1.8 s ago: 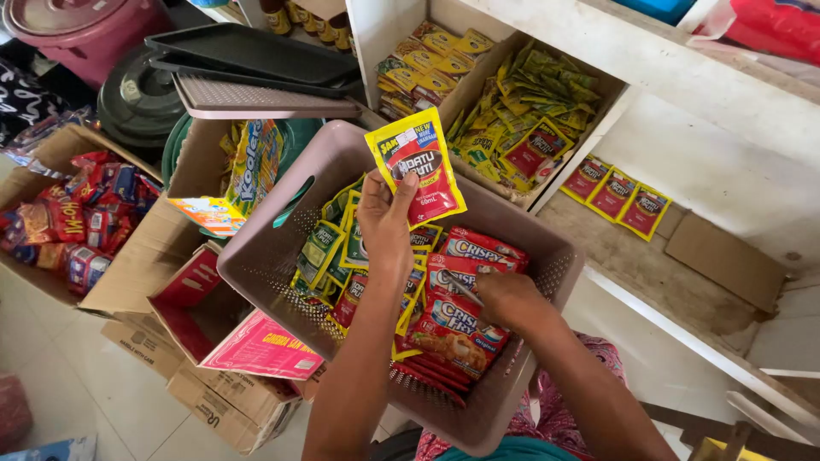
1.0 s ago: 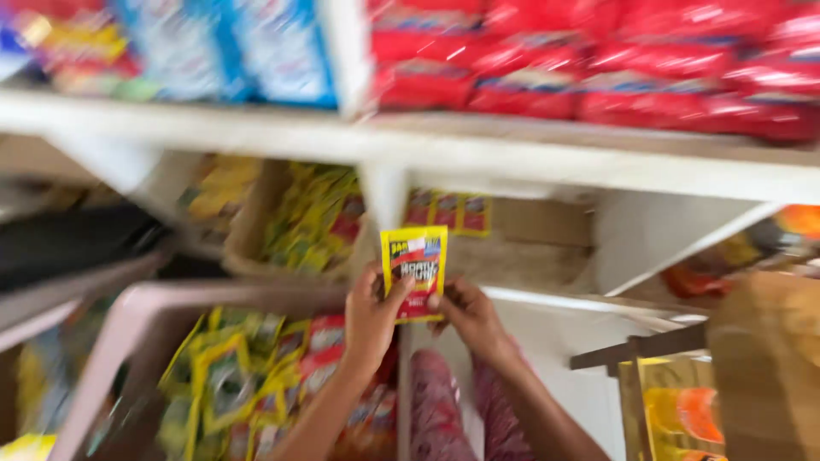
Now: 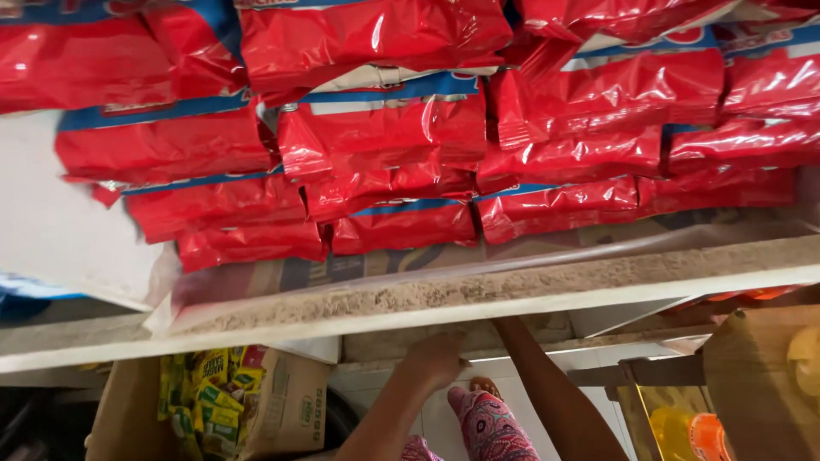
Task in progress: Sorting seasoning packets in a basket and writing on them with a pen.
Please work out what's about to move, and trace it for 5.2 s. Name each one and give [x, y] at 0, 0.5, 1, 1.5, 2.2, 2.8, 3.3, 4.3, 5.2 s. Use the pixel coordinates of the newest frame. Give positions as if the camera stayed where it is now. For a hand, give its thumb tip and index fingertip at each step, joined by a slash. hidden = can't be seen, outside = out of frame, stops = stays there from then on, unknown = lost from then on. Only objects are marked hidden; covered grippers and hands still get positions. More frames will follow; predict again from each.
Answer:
red and yellow Datu Puti sachet: [460, 303] [463, 287] [466, 271] stops
left hand: [469, 367]/[462, 335] [482, 373]/[476, 340] outside/[365, 414] outside outside outside outside outside outside
right hand: [470, 294]/[472, 282] [483, 285]/[491, 271] [471, 300]/[476, 287] outside outside outside outside outside outside

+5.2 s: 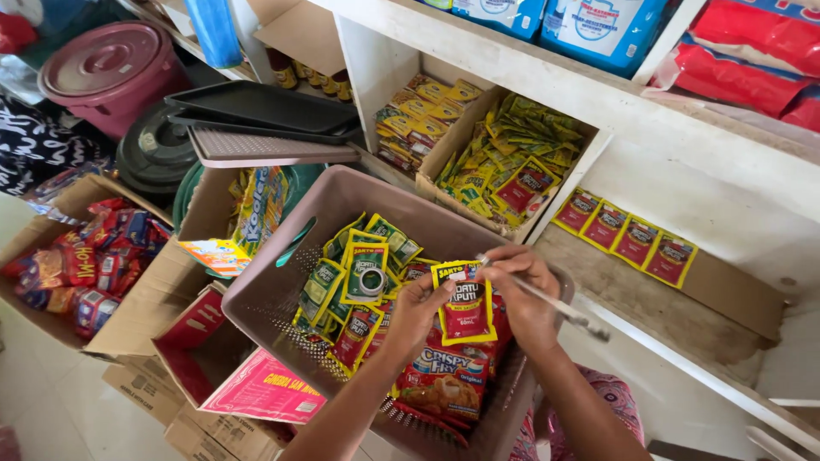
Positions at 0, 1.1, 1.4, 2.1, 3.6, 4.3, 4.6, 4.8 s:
red and yellow Datu Puti sachet: [464, 303] [474, 315] stops
right hand: [498, 269]/[501, 268] [472, 270]/[499, 290] stops

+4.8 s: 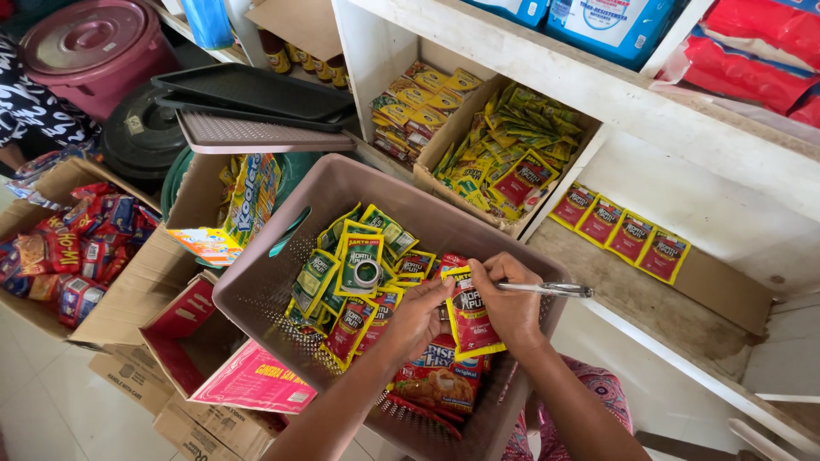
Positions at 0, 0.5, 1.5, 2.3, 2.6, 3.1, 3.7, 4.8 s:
red and yellow Datu Puti sachet: [474, 311] [471, 306] [526, 292] [511, 287] [510, 290] [476, 267] [529, 262] [653, 311]
clear ballpoint pen: [532, 288] [552, 286] [599, 337] [582, 319] [583, 323] [547, 325] [618, 350] hidden
left hand: [449, 280]/[464, 283] [445, 278]/[461, 279] [546, 270]/[550, 268] [520, 263]/[519, 263] [518, 259]/[516, 263] [461, 238]/[470, 247] [533, 257]/[534, 239] [657, 308]/[651, 285]
right hand: [472, 263]/[495, 283] [486, 262]/[503, 279] [552, 285]/[556, 277] [530, 268]/[525, 263] [532, 270]/[526, 266] [499, 285]/[503, 276] [561, 282]/[564, 281] [671, 315]/[680, 314]

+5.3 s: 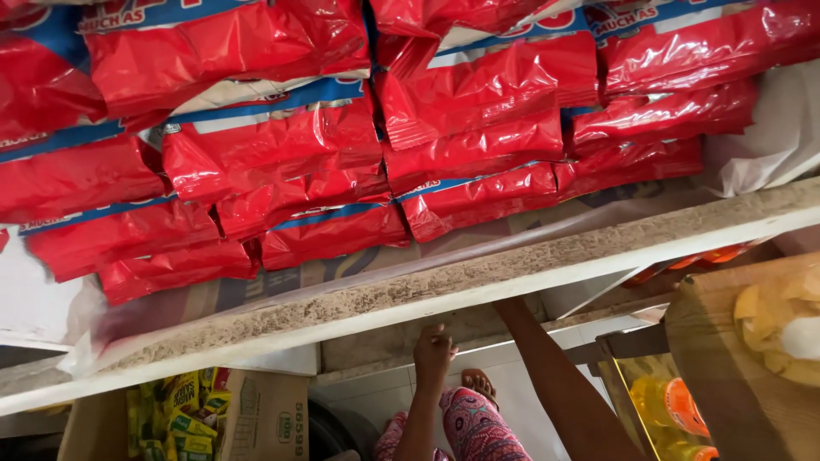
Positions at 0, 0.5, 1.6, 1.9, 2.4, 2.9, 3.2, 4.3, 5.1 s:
red and yellow Datu Puti sachet: [240, 359] [240, 359] [240, 359] [155, 341] outside outside outside outside outside
left hand: [449, 338]/[442, 326] [418, 355]/[405, 351] [241, 350]/[234, 346] [162, 328]/[158, 333] outside outside outside outside outside
right hand: [477, 287]/[482, 271] [478, 296]/[474, 276] [433, 394]/[432, 400] [431, 396]/[427, 407] outside outside outside outside outside

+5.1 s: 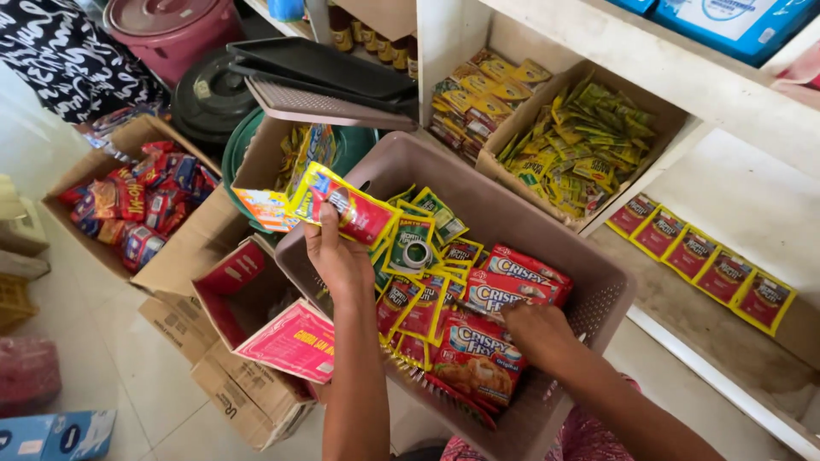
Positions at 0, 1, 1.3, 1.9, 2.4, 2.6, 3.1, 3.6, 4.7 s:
red and yellow Datu Puti sachet: [342, 207] [503, 335] [497, 343] [492, 375] stops
roll of white price labels: [416, 252] [416, 252] [434, 250] [465, 245] [524, 251] [526, 253] [522, 257] [523, 259] [509, 249]
left hand: [324, 208]/[320, 197] [499, 320]/[496, 306] [416, 258]/[421, 250] [456, 255]/[450, 248] [511, 258]/[513, 255] [520, 269]/[526, 264] [516, 275]/[522, 272] [514, 273]/[521, 273] [500, 258]/[509, 253]
right hand: [515, 323]/[510, 321] [514, 320]/[518, 313] [517, 306]/[514, 295] [524, 277]/[527, 268] [524, 282]/[537, 263] [527, 277]/[531, 272] [523, 282]/[525, 281] [522, 284]/[525, 282] [530, 287]/[533, 270]

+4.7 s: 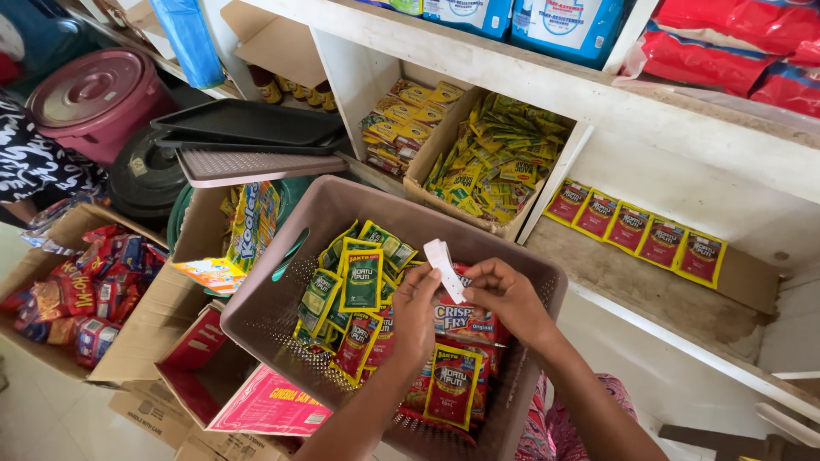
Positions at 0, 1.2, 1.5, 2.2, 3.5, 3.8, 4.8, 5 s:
roll of white price labels: [441, 262] [456, 271] [455, 270] [457, 271] [453, 264] [453, 265] [408, 295] hidden
left hand: [435, 272]/[443, 266] [450, 286]/[455, 283] [449, 286]/[454, 282] [448, 286]/[454, 288] [462, 288]/[461, 273] [461, 288]/[460, 274] [416, 301]/[409, 294] [407, 322]/[401, 316]
right hand: [467, 293]/[468, 277] [464, 293]/[467, 293] [465, 293]/[469, 293] [463, 295]/[468, 296] [474, 283]/[479, 272] [475, 282]/[478, 274] stops

